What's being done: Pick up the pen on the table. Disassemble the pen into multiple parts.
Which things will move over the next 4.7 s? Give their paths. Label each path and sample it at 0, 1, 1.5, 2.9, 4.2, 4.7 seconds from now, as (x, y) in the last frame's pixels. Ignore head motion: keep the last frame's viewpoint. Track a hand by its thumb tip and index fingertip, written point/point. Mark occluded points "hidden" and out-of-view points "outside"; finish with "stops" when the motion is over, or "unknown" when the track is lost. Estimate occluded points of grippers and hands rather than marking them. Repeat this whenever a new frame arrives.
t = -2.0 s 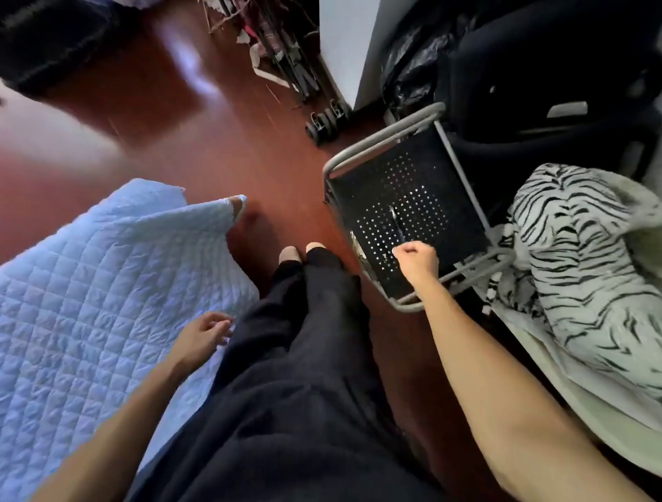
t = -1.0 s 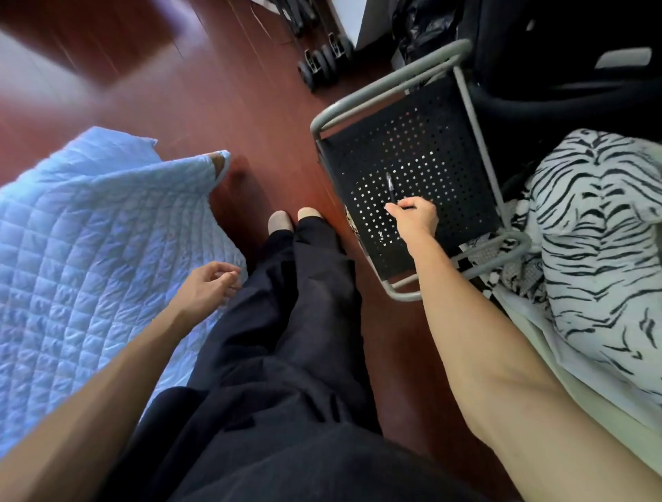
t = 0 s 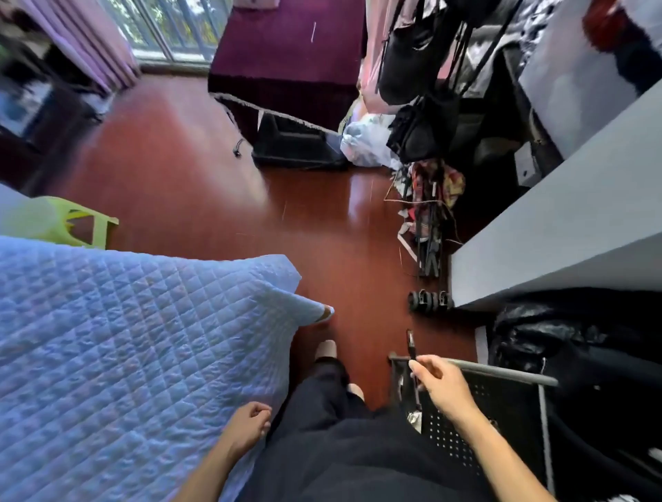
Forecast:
pen barrel with black grip: (414, 373) (372, 168) (327, 100) (285, 22) (273, 54) (271, 47)
clear pen cap with clip: (410, 340) (368, 145) (317, 82) (285, 10) (275, 44) (275, 36)
left hand: (261, 420)/(268, 426) (276, 199)/(282, 200) (246, 197)/(249, 195) (207, 63)/(210, 63) (273, 50)/(277, 53) (273, 41)/(277, 43)
right hand: (411, 369)/(411, 369) (371, 165)/(368, 168) (325, 99)/(322, 99) (284, 21)/(283, 23) (275, 55)/(275, 48) (278, 37)/(276, 36)

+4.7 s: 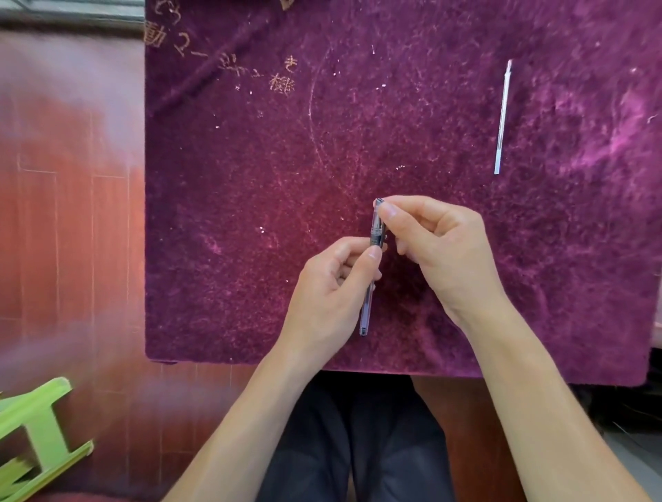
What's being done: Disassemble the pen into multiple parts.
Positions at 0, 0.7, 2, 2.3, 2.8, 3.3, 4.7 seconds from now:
pen barrel with black grip: (369, 285) (371, 233) (353, 219) (329, 212) (312, 201) (319, 203) (389, 249)
clear pen cap with clip: (378, 217) (374, 213) (361, 193) (344, 129) (323, 115) stops
small metal pen tip cone: hidden hidden hidden (330, 201) (313, 191) (320, 193) (391, 241)
left hand: (372, 250)/(389, 249) (370, 226)/(389, 245) (348, 221)/(370, 208) (327, 212)/(354, 217) (310, 202)/(336, 206) (316, 205)/(343, 209) (381, 251)/(409, 266)
right hand: (387, 209)/(379, 207) (384, 217)/(375, 215) (372, 187)/(366, 192) (356, 120)/(347, 124) (330, 95)/(320, 104) (360, 104)/(349, 114) (398, 229)/(391, 234)

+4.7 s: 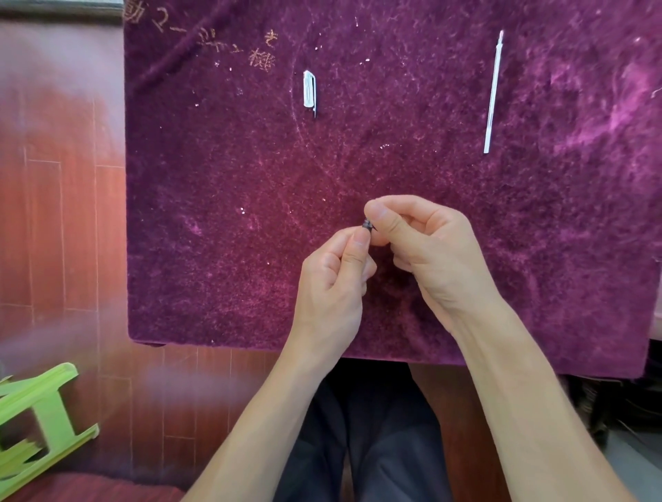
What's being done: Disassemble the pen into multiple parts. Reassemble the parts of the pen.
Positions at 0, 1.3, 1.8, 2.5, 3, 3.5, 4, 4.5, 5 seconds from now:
pen barrel with black grip: (366, 229) (368, 231) (357, 231) (344, 222) (331, 211) (315, 185) (314, 183) (337, 180) (380, 202)
small metal pen tip cone: (369, 220) (371, 221) (361, 215) (349, 200) (351, 128) (326, 91) (332, 99) stops
dark ink pen refill: hidden hidden hidden hidden (341, 194) (324, 171) (323, 169) (344, 165) (384, 186)
left hand: (358, 230)/(387, 246) (361, 232)/(390, 248) (348, 234)/(378, 245) (335, 226)/(363, 236) (323, 216)/(352, 224) (309, 193)/(338, 198) (307, 189)/(338, 195) (329, 186)/(360, 195) (372, 205)/(405, 215)
right hand: (375, 208)/(370, 213) (376, 210)/(365, 216) (369, 214)/(353, 214) (360, 190)/(343, 195) (366, 119)/(356, 122) (334, 92)/(327, 89) (341, 102)/(335, 89) (375, 128)/(366, 125) (400, 185)/(383, 190)

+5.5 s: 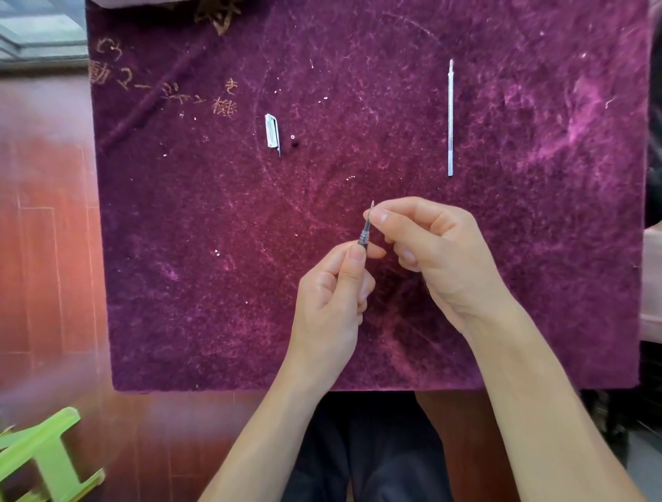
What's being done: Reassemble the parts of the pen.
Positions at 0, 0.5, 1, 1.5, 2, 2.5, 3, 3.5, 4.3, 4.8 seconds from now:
pen barrel with black grip: (363, 241) (369, 229) (375, 213) (389, 196) (382, 197) (364, 202) (347, 209) (322, 225) (314, 258) (322, 266)
dark ink pen refill: (368, 219) (380, 175) (432, 123) (512, 113) (501, 115) stops
pale slim pen refill: (450, 118) (450, 118) (450, 118) (450, 118) (450, 118) (450, 120) (448, 117) (407, 135) (359, 199) (360, 208)
left hand: (355, 246)/(384, 256) (360, 235)/(391, 245) (367, 219)/(398, 230) (379, 202)/(411, 215) (374, 202)/(405, 215) (358, 207)/(388, 219) (340, 216)/(371, 226) (315, 231)/(346, 241) (307, 264)/(335, 274) (314, 273)/(343, 282)
right hand: (379, 217)/(369, 225) (393, 141)/(386, 152) (456, 58)/(445, 79) (517, 57)/(503, 75) (512, 54)/(500, 74) (449, 64)/(457, 81) (453, 70)/(471, 83) (426, 75)/(427, 118) (388, 154)/(383, 180) (388, 159)/(387, 192)

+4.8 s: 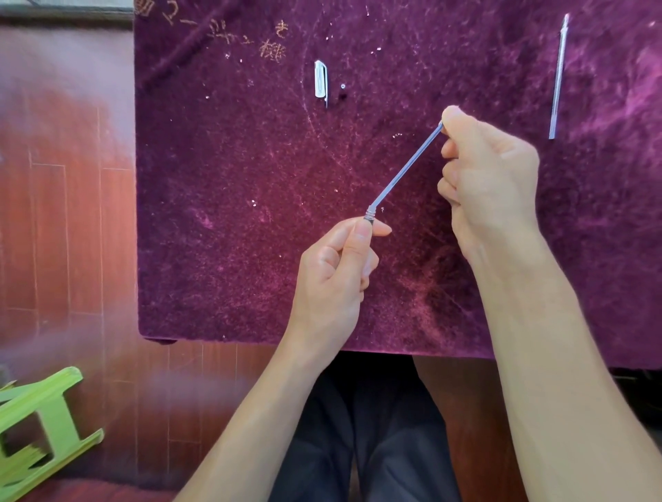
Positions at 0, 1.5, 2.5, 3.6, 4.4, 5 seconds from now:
pen barrel with black grip: (369, 216) (365, 201) (313, 166) (358, 188) (370, 208) (371, 217)
small metal pen tip cone: (343, 89) (343, 89) hidden (365, 150) (377, 188) (378, 197)
pale slim pen refill: (412, 160) (369, 182) (312, 146) (362, 168) (374, 197) hidden
left hand: (361, 223)/(390, 235) (356, 208)/(385, 216) (307, 173)/(337, 179) (349, 194)/(377, 204) (358, 215)/(385, 225) (362, 221)/(388, 233)
right hand: (445, 112)/(444, 143) (382, 179)/(371, 182) (343, 83)/(346, 71) (377, 150)/(369, 147) (390, 193)/(383, 179) (390, 203)/(387, 188)

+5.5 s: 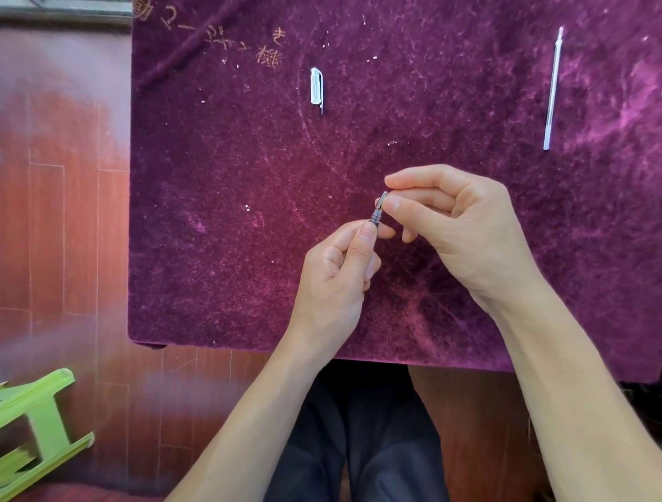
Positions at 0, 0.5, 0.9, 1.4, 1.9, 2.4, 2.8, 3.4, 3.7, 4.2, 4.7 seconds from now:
pen barrel with black grip: (375, 219) (381, 219) (378, 216) (376, 217) (374, 224) (367, 222) (361, 210) (352, 206) (345, 207) (320, 212) (293, 218)
small metal pen tip cone: (382, 201) (386, 203) (382, 206) (381, 201) (377, 215) (369, 213) (361, 200) (351, 195) (342, 196) (314, 186) (283, 191)
left hand: (366, 224)/(395, 236) (372, 222)/(403, 232) (370, 219)/(400, 229) (368, 221)/(398, 228) (363, 230)/(394, 240) (359, 226)/(390, 237) (352, 215)/(383, 224) (343, 212)/(375, 221) (337, 214)/(364, 200) (317, 225)/(340, 211) (300, 232)/(320, 211)
right hand: (394, 207)/(392, 190) (398, 210)/(393, 191) (392, 205)/(379, 201) (395, 197)/(374, 192) (385, 206)/(371, 207) (374, 203)/(364, 209) (371, 188)/(355, 191) (357, 185)/(348, 190) (350, 189)/(344, 193) (335, 91)/(334, 93) (302, 76)/(308, 55)

